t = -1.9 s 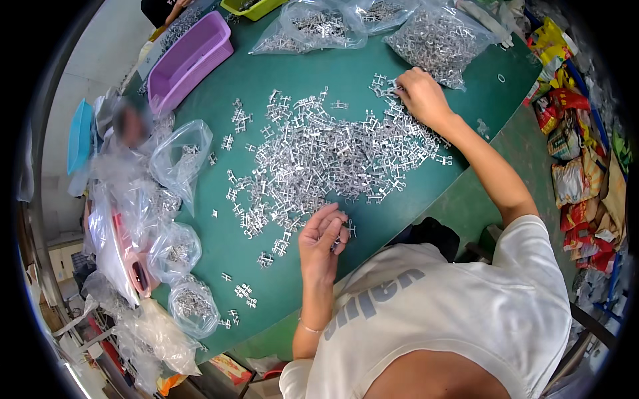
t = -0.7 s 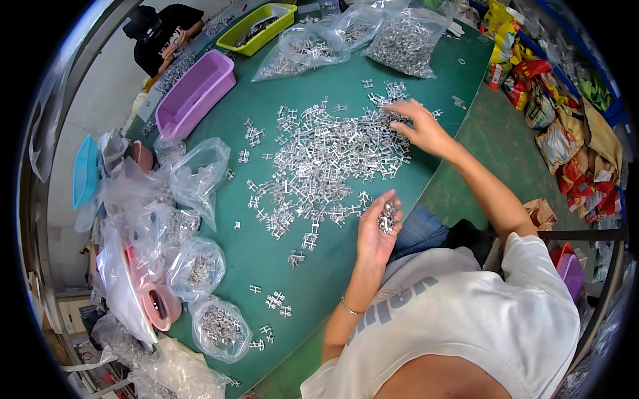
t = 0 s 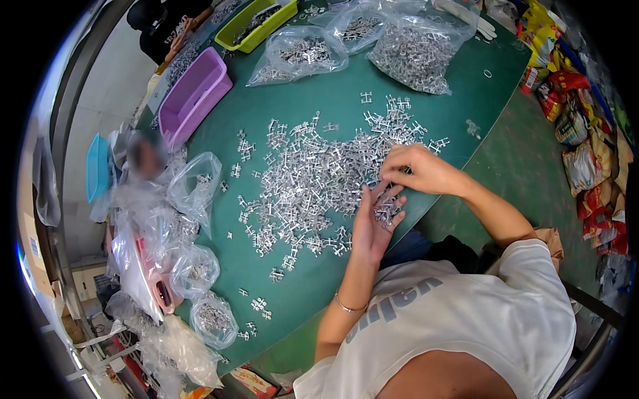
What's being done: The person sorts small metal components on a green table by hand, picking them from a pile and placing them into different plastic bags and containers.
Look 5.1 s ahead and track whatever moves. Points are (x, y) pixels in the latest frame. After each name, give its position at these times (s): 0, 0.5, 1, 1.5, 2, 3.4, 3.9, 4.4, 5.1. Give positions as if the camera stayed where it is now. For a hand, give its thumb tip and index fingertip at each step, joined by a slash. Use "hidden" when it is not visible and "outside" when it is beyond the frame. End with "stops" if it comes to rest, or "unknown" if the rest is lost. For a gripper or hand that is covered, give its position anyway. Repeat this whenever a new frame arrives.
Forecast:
handful of small metal components: (384, 209) (385, 203) (386, 202) (377, 213) (383, 216) (370, 197) (369, 203) (369, 209) (366, 211)
left hand: (369, 185)/(387, 180) (385, 197)/(385, 177) (392, 203)/(389, 180) (371, 193)/(378, 181) (382, 196)/(386, 185) (377, 189)/(373, 176) (373, 191)/(377, 188) (365, 188)/(372, 186) (370, 199)/(375, 194)
right hand: (388, 177)/(387, 175) (413, 113)/(412, 108) (373, 137)/(362, 125) (385, 148)/(389, 146) (374, 146)/(367, 130) (379, 170)/(375, 168) (381, 173)/(378, 168) (382, 192)/(371, 175) (382, 201)/(368, 188)

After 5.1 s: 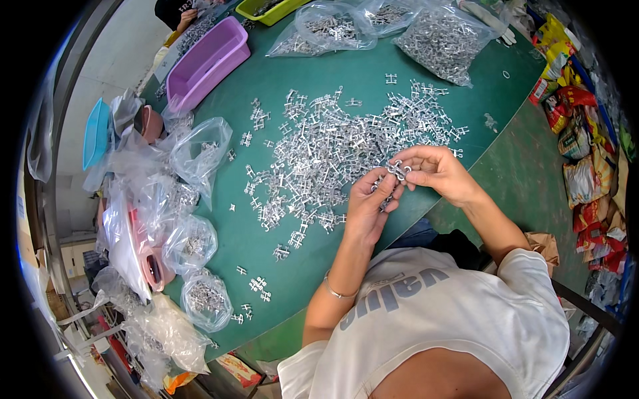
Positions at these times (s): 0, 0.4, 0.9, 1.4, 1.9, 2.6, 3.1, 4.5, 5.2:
handful of small metal components: (387, 188) (386, 178) (382, 183) (385, 185) (379, 188) (371, 201) (373, 186) (381, 184) (443, 11)
left hand: (392, 176)/(397, 172) (391, 175)/(392, 175) (393, 179)/(392, 175) (403, 186)/(396, 167) (386, 182)/(389, 172) (362, 177)/(373, 172) (379, 167)/(377, 156) (384, 172)/(386, 166) outside
right hand: (406, 177)/(392, 163) (409, 168)/(394, 154) (404, 168)/(401, 163) (401, 172)/(400, 171) (407, 166)/(407, 164) (399, 108)/(401, 101) (400, 144)/(394, 136) (404, 161)/(402, 155) (483, 35)/(481, 18)

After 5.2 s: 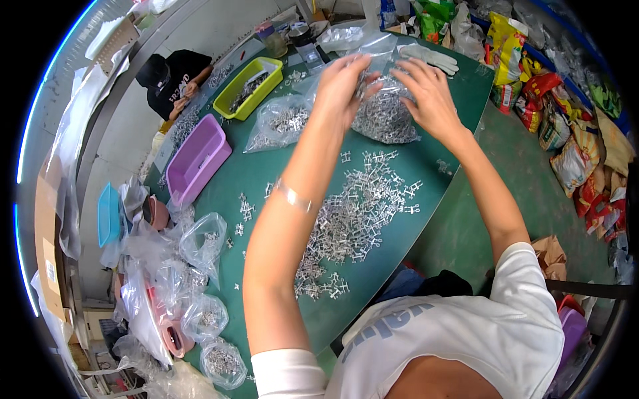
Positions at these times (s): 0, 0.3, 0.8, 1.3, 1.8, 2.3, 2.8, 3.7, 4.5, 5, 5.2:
handful of small metal components: hidden hidden hidden hidden hidden (346, 195) (364, 188) (358, 218) (362, 205) (361, 205) (359, 210)
left hand: (368, 62)/(370, 61) (373, 64)/(370, 52) (335, 236)/(320, 214) (284, 261)/(270, 249) (284, 259)/(280, 250) (314, 248)/(306, 233) (293, 260)/(281, 255) (300, 258)/(286, 245) (292, 239)/(290, 231) (313, 256)/(313, 237) (335, 243)/(328, 228)
right hand: (407, 92)/(399, 77) (408, 95)/(403, 91) (358, 246)/(339, 219) (377, 175)/(378, 169) (349, 171)/(350, 173) (340, 207)/(337, 202) (358, 196)/(353, 193) (354, 227)/(357, 221) (352, 209)/(358, 206) (351, 210)/(359, 215) (350, 217)/(353, 220)

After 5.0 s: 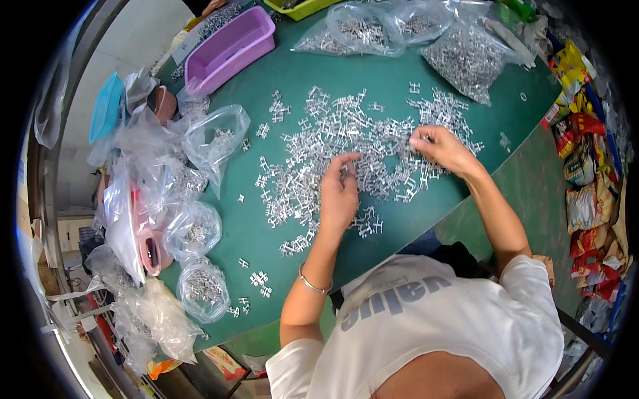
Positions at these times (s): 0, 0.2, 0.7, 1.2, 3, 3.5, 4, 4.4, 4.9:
handful of small metal components: (423, 141) (420, 145) (417, 154) (409, 163) (374, 180) (373, 193) (374, 204) (378, 212) (375, 231)
left hand: (351, 179)/(358, 157) (383, 172)/(379, 152) (374, 159)/(382, 152) (399, 165)/(385, 137) (358, 199)/(352, 187) (350, 204)/(344, 193) (348, 213)/(343, 201) (352, 223)/(348, 212) (358, 238)/(353, 231)
right hand: (411, 142)/(416, 150) (408, 148)/(408, 153) (407, 150)/(403, 156) (400, 155)/(391, 162) (361, 186)/(361, 183) (363, 205)/(356, 187) (364, 222)/(362, 203) (365, 221)/(360, 204) (371, 231)/(374, 225)

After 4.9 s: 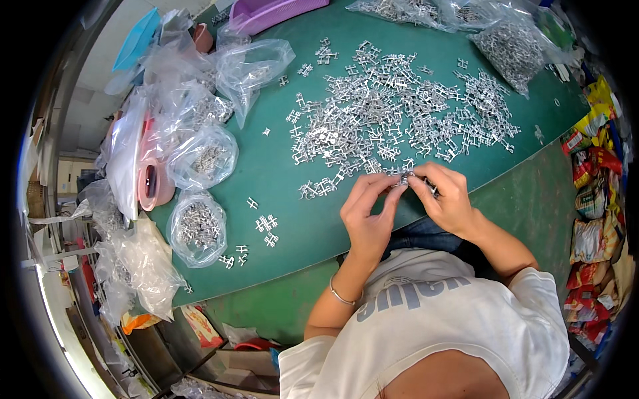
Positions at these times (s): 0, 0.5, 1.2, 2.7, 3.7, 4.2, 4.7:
handful of small metal components: (417, 181) (417, 182) (393, 199) (426, 182) (433, 207) (445, 228) (501, 213)
left hand: (397, 186)/(395, 174) (392, 180)/(392, 178) (362, 202)/(364, 202) (422, 191)/(427, 194) (401, 191)/(404, 172) (435, 205)/(432, 183) (451, 181)/(452, 167)
right hand: (414, 180)/(417, 174) (405, 190)/(402, 157) (380, 207)/(376, 198) (425, 179)/(426, 171) (424, 208)/(421, 198) (451, 204)/(435, 213) (515, 195)/(504, 195)

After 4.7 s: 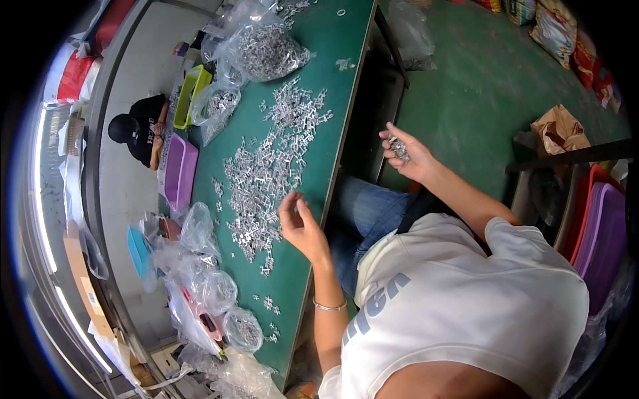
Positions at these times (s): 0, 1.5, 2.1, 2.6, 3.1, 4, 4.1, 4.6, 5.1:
handful of small metal components: (398, 150) hidden hidden hidden hidden hidden (438, 88) (300, 199) (285, 232)
left hand: (301, 200)/(295, 191) (367, 141)/(364, 143) (351, 125)/(349, 128) (345, 119)/(343, 120) (352, 117)/(348, 115) (423, 69)/(415, 56) (413, 79)/(404, 65) (271, 228)/(257, 220) (274, 231)/(275, 222)
right hand: (391, 123)/(384, 136) (476, 143)/(471, 144) (474, 126)/(472, 127) (480, 110)/(479, 117) (478, 108)/(475, 114) (441, 68)/(436, 66) (430, 70)/(424, 70) (284, 186)/(285, 194) (277, 191)/(263, 178)

